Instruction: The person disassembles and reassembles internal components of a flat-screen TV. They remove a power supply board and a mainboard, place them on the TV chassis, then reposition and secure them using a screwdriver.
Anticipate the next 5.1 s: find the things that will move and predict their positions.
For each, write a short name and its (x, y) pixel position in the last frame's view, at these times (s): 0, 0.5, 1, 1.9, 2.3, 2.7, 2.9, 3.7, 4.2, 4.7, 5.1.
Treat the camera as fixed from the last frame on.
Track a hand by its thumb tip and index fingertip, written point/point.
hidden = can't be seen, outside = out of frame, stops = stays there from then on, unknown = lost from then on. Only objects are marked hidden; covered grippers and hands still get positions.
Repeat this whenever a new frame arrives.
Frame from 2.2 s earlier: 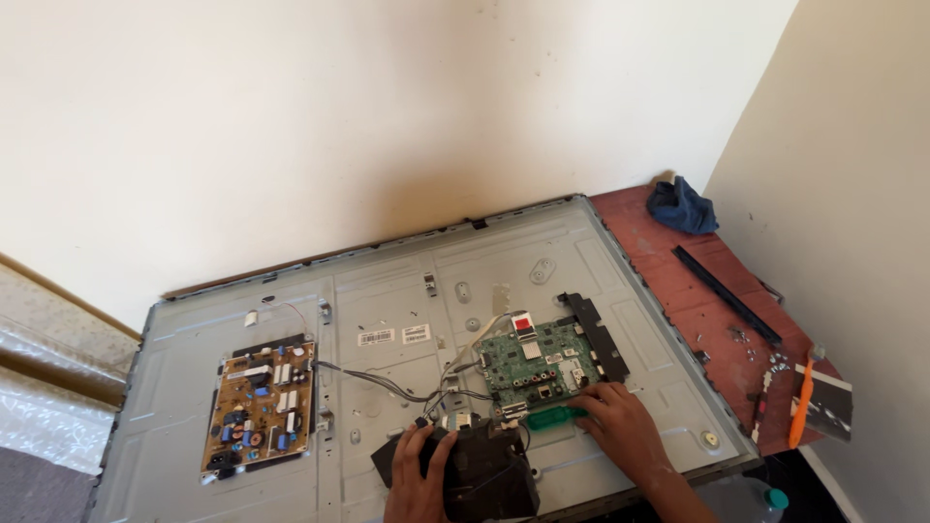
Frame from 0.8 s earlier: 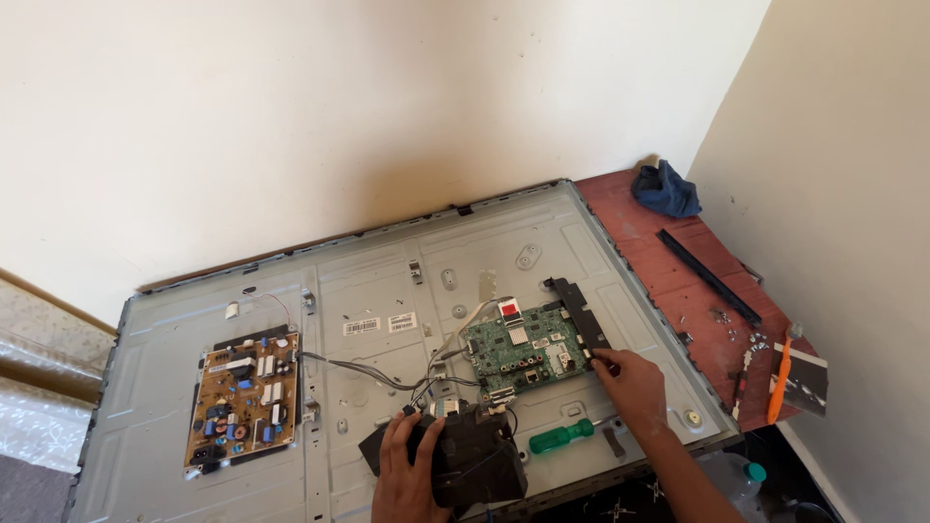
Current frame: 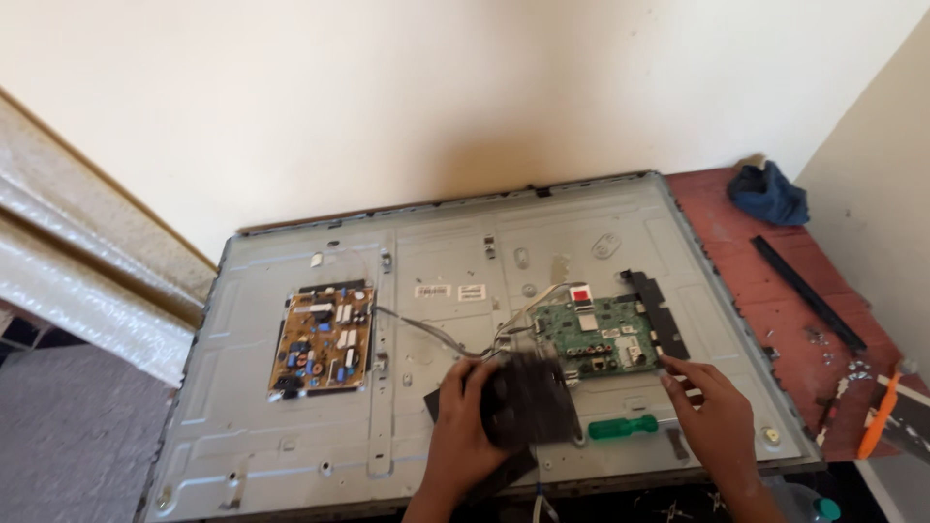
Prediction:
black speaker box: (523, 404) (412, 383) (392, 413) (264, 466) (303, 469) (305, 476) (308, 474) (299, 470) stops
black speaker box: (491, 462) (482, 456) (461, 438) (454, 440) (451, 435) (450, 441) (454, 441) (493, 442) (502, 450) (502, 451) (496, 444)
green-handled screwdriver: (644, 424) (644, 424) (644, 424) (644, 424) (644, 424) (644, 424) (644, 424) (644, 424) (644, 424) (637, 437) (596, 442)
left hand: (523, 439)/(491, 362) (429, 417)/(436, 386) (372, 444)/(378, 417) (241, 507)/(265, 455) (278, 502)/(303, 462) outside/(297, 463) (295, 521)/(299, 463) (466, 443)/(452, 439) (476, 459)/(462, 457) (480, 463)/(466, 457) (476, 454)/(459, 445)
right hand: (664, 379)/(664, 358) (484, 494)/(498, 423) (464, 501)/(475, 424) (460, 495)/(470, 417) (461, 495)/(470, 415) (460, 500)/(470, 420) (463, 498)/(471, 418) (508, 497)/(493, 418) (583, 445)/(580, 406) (631, 453)/(617, 423) (581, 390)/(572, 368)

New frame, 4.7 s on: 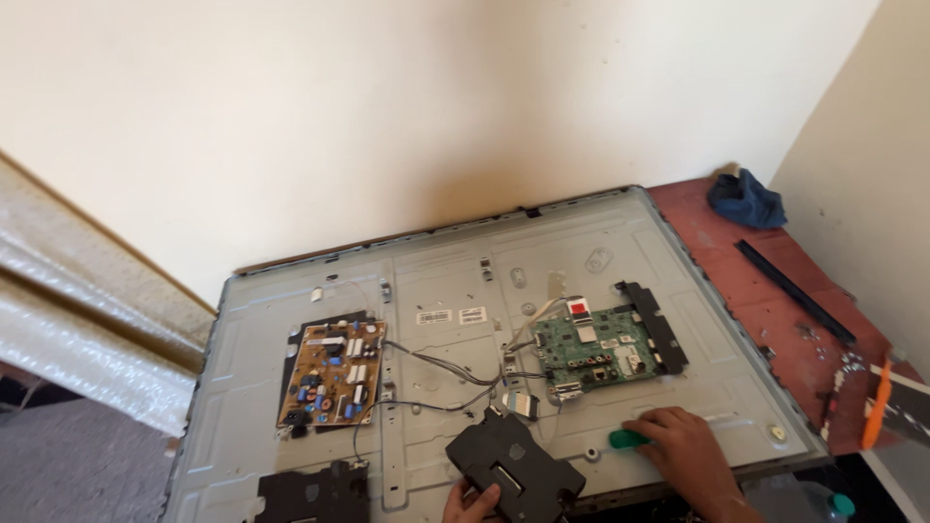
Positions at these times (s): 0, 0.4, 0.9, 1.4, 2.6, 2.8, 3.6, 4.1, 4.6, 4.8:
black speaker box: (514, 465) (512, 458) (515, 455) (523, 448) (518, 443) (503, 430) (463, 350) (467, 324) (462, 312) (472, 295)
green-handled screwdriver: (648, 434) (684, 432) stops
white ribbon cable: (525, 330) (525, 330) (503, 358) (505, 347) (522, 332) stops
left hand: (494, 480)/(478, 476) (488, 471)/(471, 464) (485, 466)/(465, 459) (493, 462)/(476, 455) (461, 382)/(462, 371) (462, 371)/(461, 363) (459, 353)/(426, 334) (425, 354)/(412, 343) (427, 307)/(415, 294) (439, 300)/(420, 274)
right hand: (643, 452)/(626, 424) (588, 394)/(577, 373) (499, 360)/(494, 361) (498, 349)/(491, 348) (536, 451)/(541, 415) (522, 444)/(532, 406) (469, 386)/(483, 362) (459, 364)/(478, 339) (445, 362)/(453, 335) (447, 401)/(449, 370)

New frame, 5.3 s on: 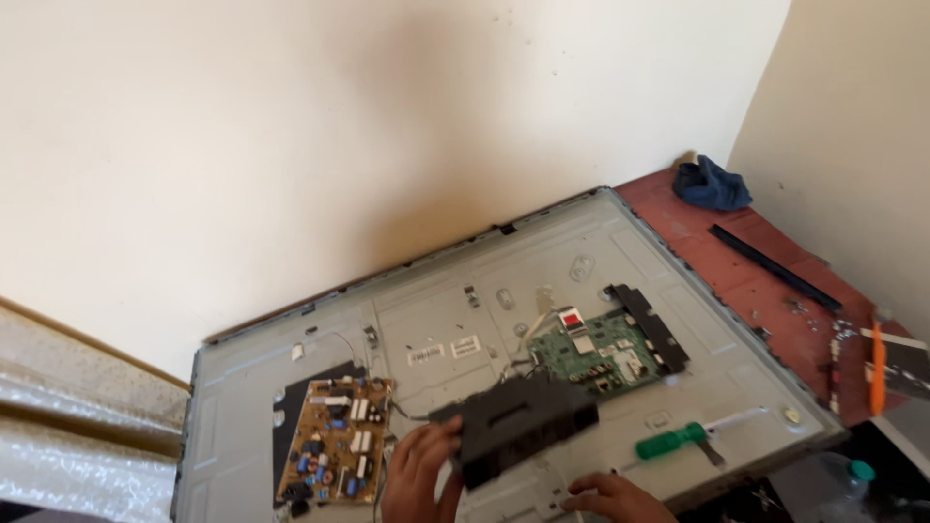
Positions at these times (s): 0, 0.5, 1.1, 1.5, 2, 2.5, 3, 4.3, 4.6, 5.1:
black speaker box: (520, 424) (513, 507) (537, 509) (526, 506) (532, 494) (546, 480) stops
brown power supply board: (336, 442) (336, 442) (336, 442) (336, 442) (336, 442) (336, 442) (342, 437) (318, 431) stops
left hand: (458, 472)/(452, 445) outside outside outside/(451, 519) outside/(462, 497) outside/(475, 507) (383, 459)/(355, 418) (358, 409)/(319, 403) (441, 391)/(431, 368) (490, 407)/(491, 380)
right hand: (586, 512)/(571, 496) outside/(572, 498) (615, 498)/(600, 478) (588, 498)/(576, 477) (582, 484)/(581, 456) (586, 465)/(592, 426) (627, 423)/(619, 402) (657, 406)/(660, 377) (672, 363)/(677, 333) (660, 346)/(659, 328)

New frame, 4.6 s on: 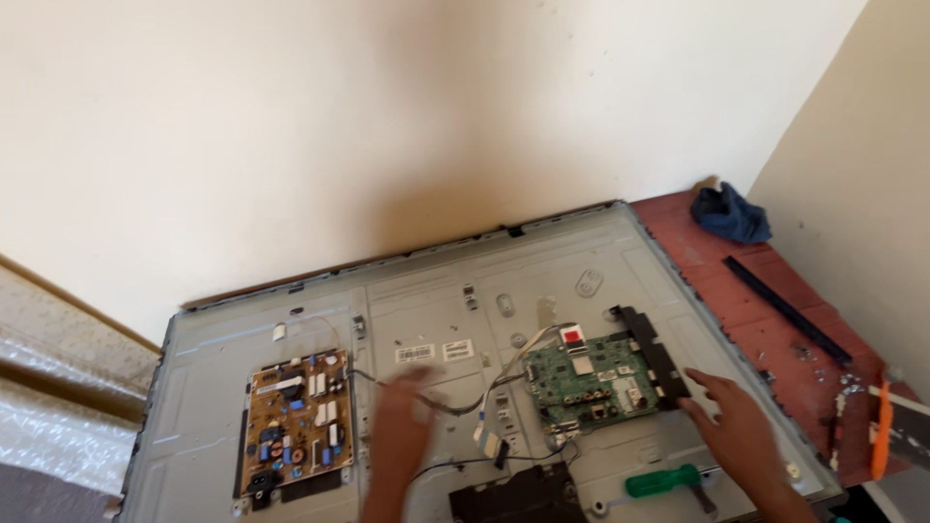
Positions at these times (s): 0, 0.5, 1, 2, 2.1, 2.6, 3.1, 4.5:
left hand: (435, 402)/(427, 375) (484, 424)/(488, 395) (517, 432)/(494, 393) (546, 410)/(537, 408) (544, 409)/(537, 412) (554, 405)/(545, 427) (553, 410)/(545, 429) (557, 413)/(546, 425)
right hand: (681, 402)/(689, 371) (669, 383)/(669, 363) (675, 386)/(672, 366) (694, 388)/(692, 360) (693, 388)/(691, 358) (692, 383)/(690, 358) stops

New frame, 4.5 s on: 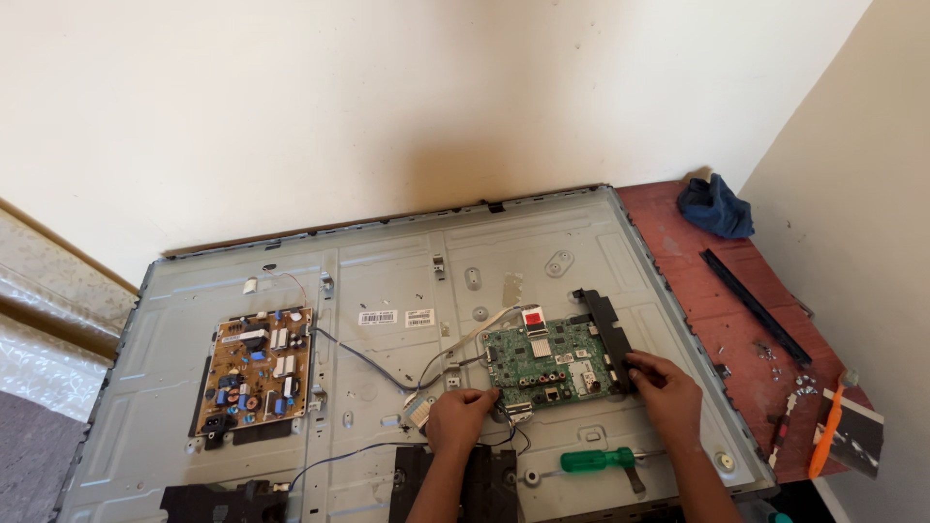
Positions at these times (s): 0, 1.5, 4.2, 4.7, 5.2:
right hand: (632, 371)/(632, 352) (616, 378)/(626, 353) (770, 358)/(775, 353) (744, 334)/(751, 328) (604, 292)/(605, 291)

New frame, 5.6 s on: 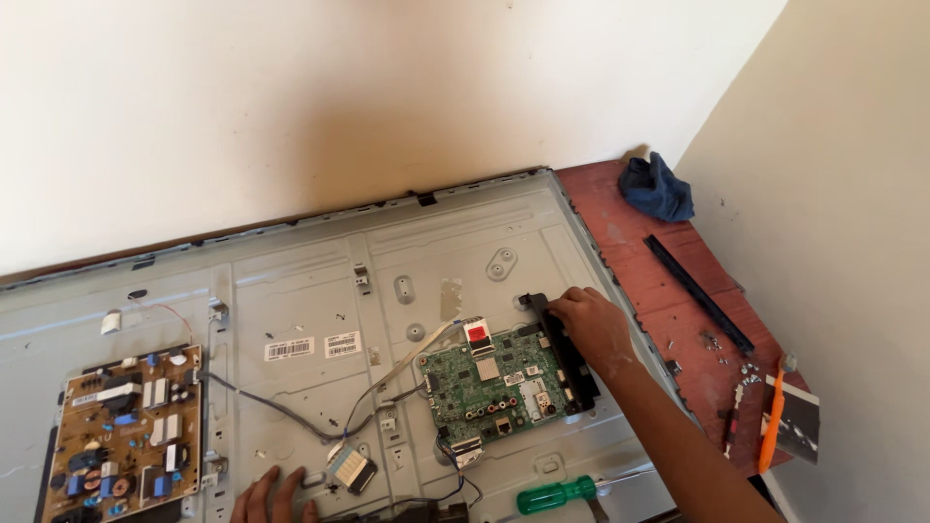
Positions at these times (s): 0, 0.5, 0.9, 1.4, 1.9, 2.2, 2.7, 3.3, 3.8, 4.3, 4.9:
left hand: (309, 497)/(296, 474) (310, 505)/(299, 471) (310, 507)/(299, 472) (308, 506)/(296, 475) (307, 511)/(295, 476) (306, 508)/(294, 476) (305, 507)/(293, 476) (303, 507)/(291, 475) (302, 514)/(287, 480) stops
right hand: (558, 313)/(552, 309) (552, 308)/(548, 304) (547, 310)/(549, 307) (546, 307)/(548, 308) (545, 305)/(545, 304) (544, 305)/(546, 304) (545, 304)/(543, 301) (537, 310)/(542, 308) stops

